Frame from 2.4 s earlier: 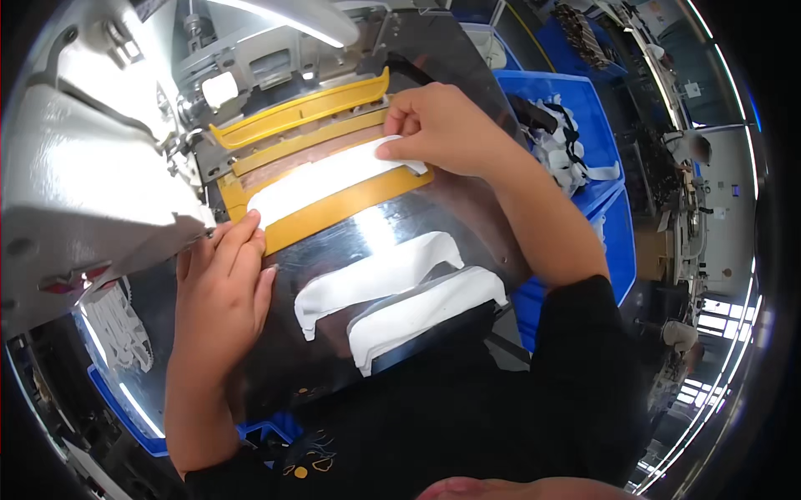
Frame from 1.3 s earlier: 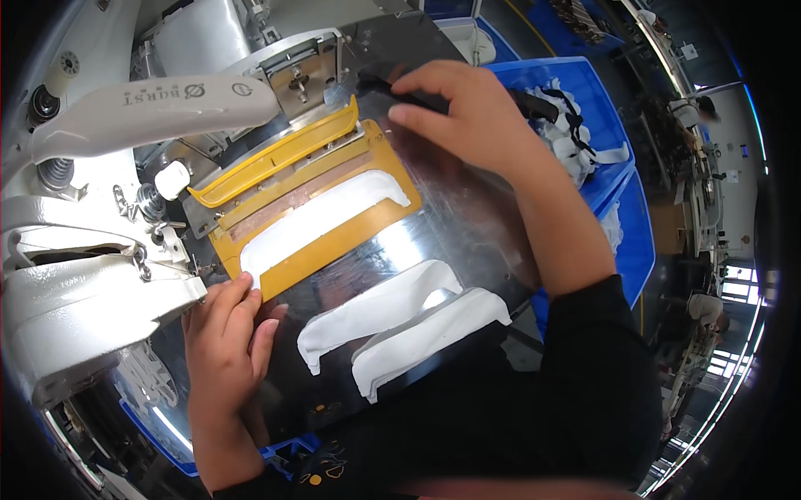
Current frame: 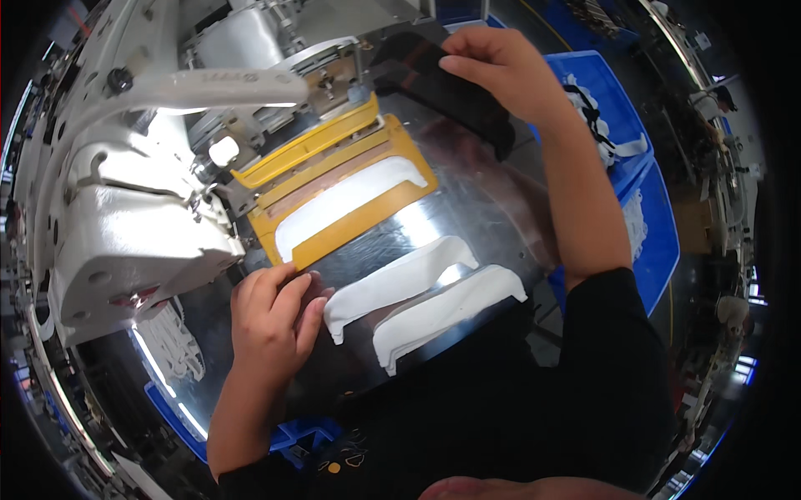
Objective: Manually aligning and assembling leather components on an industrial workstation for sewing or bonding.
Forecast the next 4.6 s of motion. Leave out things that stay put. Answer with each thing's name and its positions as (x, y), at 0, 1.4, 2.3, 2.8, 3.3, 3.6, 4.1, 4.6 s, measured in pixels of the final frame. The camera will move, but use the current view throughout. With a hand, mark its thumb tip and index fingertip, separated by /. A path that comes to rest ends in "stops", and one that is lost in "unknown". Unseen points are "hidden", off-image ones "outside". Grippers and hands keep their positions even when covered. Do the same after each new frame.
yellow hinged sewing template: (340, 190) (340, 190) (340, 190) (340, 190) (339, 203) (312, 220) (298, 231) (285, 229)
black curved piece with brown stripes: (444, 85) (322, 209) (342, 201) (339, 200) hidden hidden hidden hidden
left hand: (316, 303)/(305, 280) (293, 288)/(287, 263) (291, 293)/(280, 256) (301, 305)/(284, 274) (301, 311)/(284, 283) (320, 309)/(295, 268) (327, 320)/(289, 266) (321, 321)/(279, 270)
right hand: (446, 66)/(443, 61) (319, 214)/(324, 196) (414, 176)/(416, 162) (433, 192)/(428, 185) (423, 68)/(409, 101) (387, 162)/(392, 163) (379, 258)/(357, 228) (369, 270)/(344, 242)

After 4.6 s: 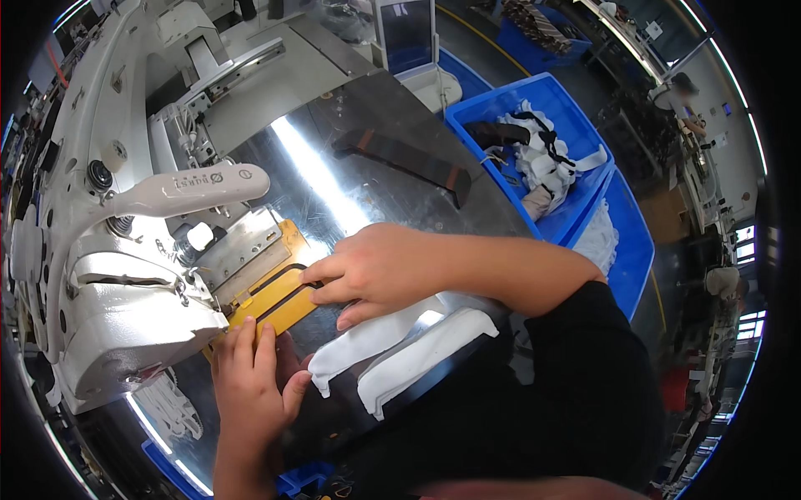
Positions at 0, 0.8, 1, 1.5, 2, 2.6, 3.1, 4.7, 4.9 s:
yellow hinged sewing template: (265, 290) (290, 276) (304, 255) (299, 225) (300, 223) (299, 235) (262, 265) (217, 300) (217, 300)
left hand: (309, 375)/(263, 330) (329, 378)/(297, 329) (332, 373)/(300, 325) (314, 366)/(279, 323) (291, 352)/(247, 318) (286, 351)/(244, 316) (272, 362)/(234, 326) (268, 365)/(226, 318) (266, 364)/(223, 317)
right hand: (348, 325)/(322, 301) (353, 326)/(328, 296) (356, 312)/(336, 281) (342, 276)/(319, 246) (342, 272)/(319, 244) (337, 286)/(319, 261) (327, 299)/(308, 280) (341, 296)/(316, 275) (342, 298)/(315, 276)

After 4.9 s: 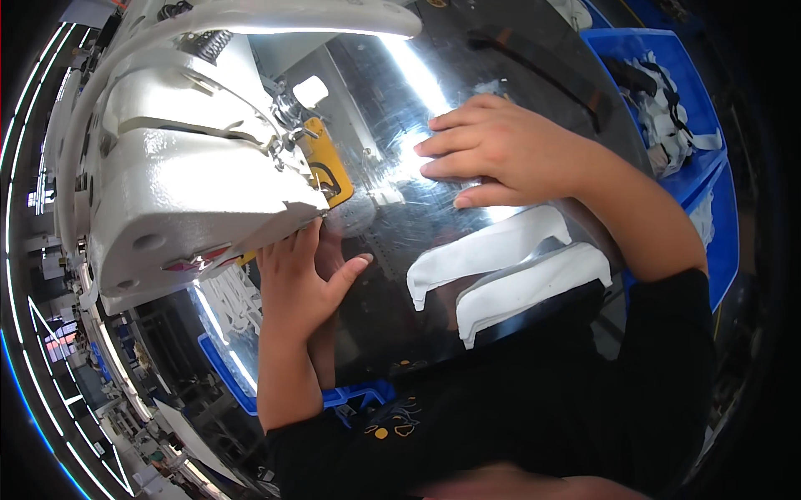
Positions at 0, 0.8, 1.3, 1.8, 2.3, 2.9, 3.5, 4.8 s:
yellow hinged sewing template: (310, 190) (308, 191) (311, 205) (320, 221) (346, 201) (343, 201) (413, 158) (409, 155)
left hand: (357, 261)/(318, 204) (359, 271)/(323, 207) (370, 289)/(330, 219) (395, 309)/(364, 235) (418, 307)/(394, 227) (392, 282)/(382, 239) (384, 279)/(363, 235) (371, 264)/(352, 227)
right hand: (461, 199)/(435, 169) (461, 197)/(432, 167) (462, 200)/(436, 168) (500, 247)/(494, 201) (482, 249)/(490, 220) (442, 195)/(467, 177) (458, 152)/(468, 132) (461, 140)/(471, 119)

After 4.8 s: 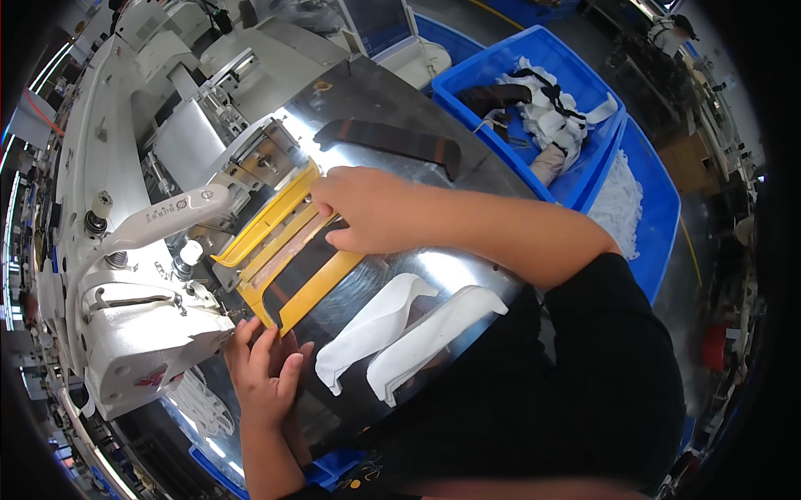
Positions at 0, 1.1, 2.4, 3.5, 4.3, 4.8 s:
yellow hinged sewing template: (295, 262) (310, 252) stops
black curved piece with brown stripes: (300, 267) (212, 475) hidden hidden hidden hidden
white curved piece with stitched edge: (434, 335) (434, 335) (345, 383) (323, 258) (302, 270) (303, 266)
white curved fabric piece: (373, 322) (373, 322) (373, 322) (373, 322) (373, 322) (355, 341)
left hand: (297, 357)/(272, 331) (222, 493)/(221, 492) (268, 430)/(254, 419) (302, 342)/(277, 315) (324, 352)/(301, 339) (348, 370)/(317, 354)
right hand: (332, 237)/(335, 216) (353, 229)/(351, 222) (392, 351)/(357, 327) (361, 225)/(381, 185) (342, 299)/(341, 274) (380, 335)/(380, 325)

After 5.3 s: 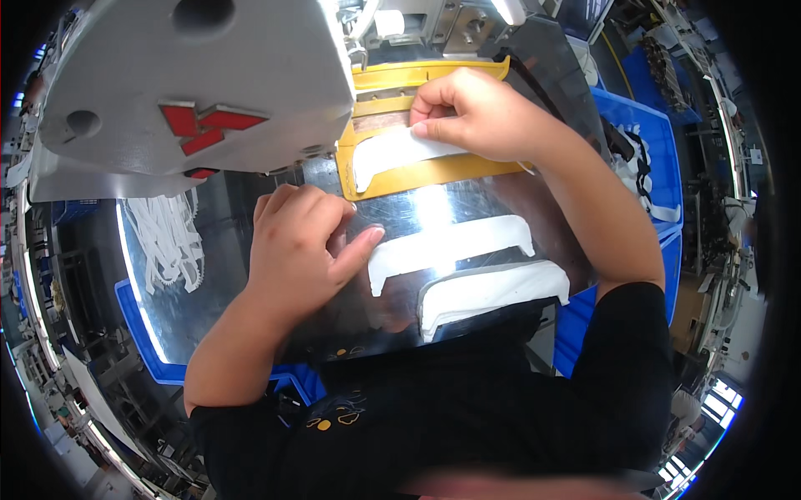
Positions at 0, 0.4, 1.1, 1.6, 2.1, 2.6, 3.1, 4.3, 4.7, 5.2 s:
black curved piece with brown stripes: (552, 98) (552, 98) (552, 98) (552, 98) (552, 98) (542, 86) (545, 101) (412, 149) (411, 150) (421, 145)
left hand: (375, 239)/(349, 220) (370, 235)/(361, 183) (367, 236)/(358, 174) (356, 235)/(346, 181) (347, 241)/(339, 187) (352, 249)/(348, 212) (359, 246)/(354, 213) (365, 229)/(360, 181) (359, 230)/(356, 182) (356, 224)/(352, 175)
right hand: (420, 136)/(421, 131) (414, 135)/(418, 128) (440, 142)/(453, 124) (483, 140)/(509, 145) (514, 171)/(509, 155) (540, 87)/(552, 78) (535, 86)/(546, 79) (403, 141)/(414, 135) (400, 143)/(412, 133) (437, 135)/(461, 131)

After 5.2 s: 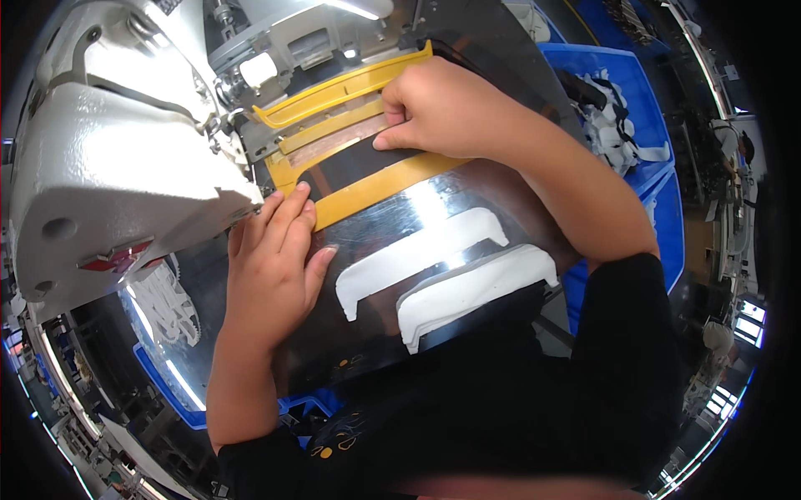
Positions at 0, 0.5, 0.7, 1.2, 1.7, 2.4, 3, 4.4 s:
yellow hinged sewing template: (363, 156) (363, 156) (363, 156) (363, 156) (375, 151) (317, 186) (311, 190) (354, 145)
black curved piece with brown stripes: (367, 160) (378, 158) (380, 156) (375, 158) (385, 153) hidden hidden hidden
left hand: (325, 252)/(308, 207) (315, 256)/(300, 217) (311, 259)/(298, 222) (309, 263)/(292, 227) (318, 268)/(313, 236) (350, 281)/(319, 218) (354, 288)/(314, 220) (393, 290)/(361, 217)
right hand: (382, 144)/(407, 133) (430, 132)/(465, 128) (461, 135)/(472, 125) (487, 159)/(465, 144) (460, 61)/(449, 71) (433, 158)/(424, 141) (413, 225)/(393, 192) (411, 197)/(389, 161)

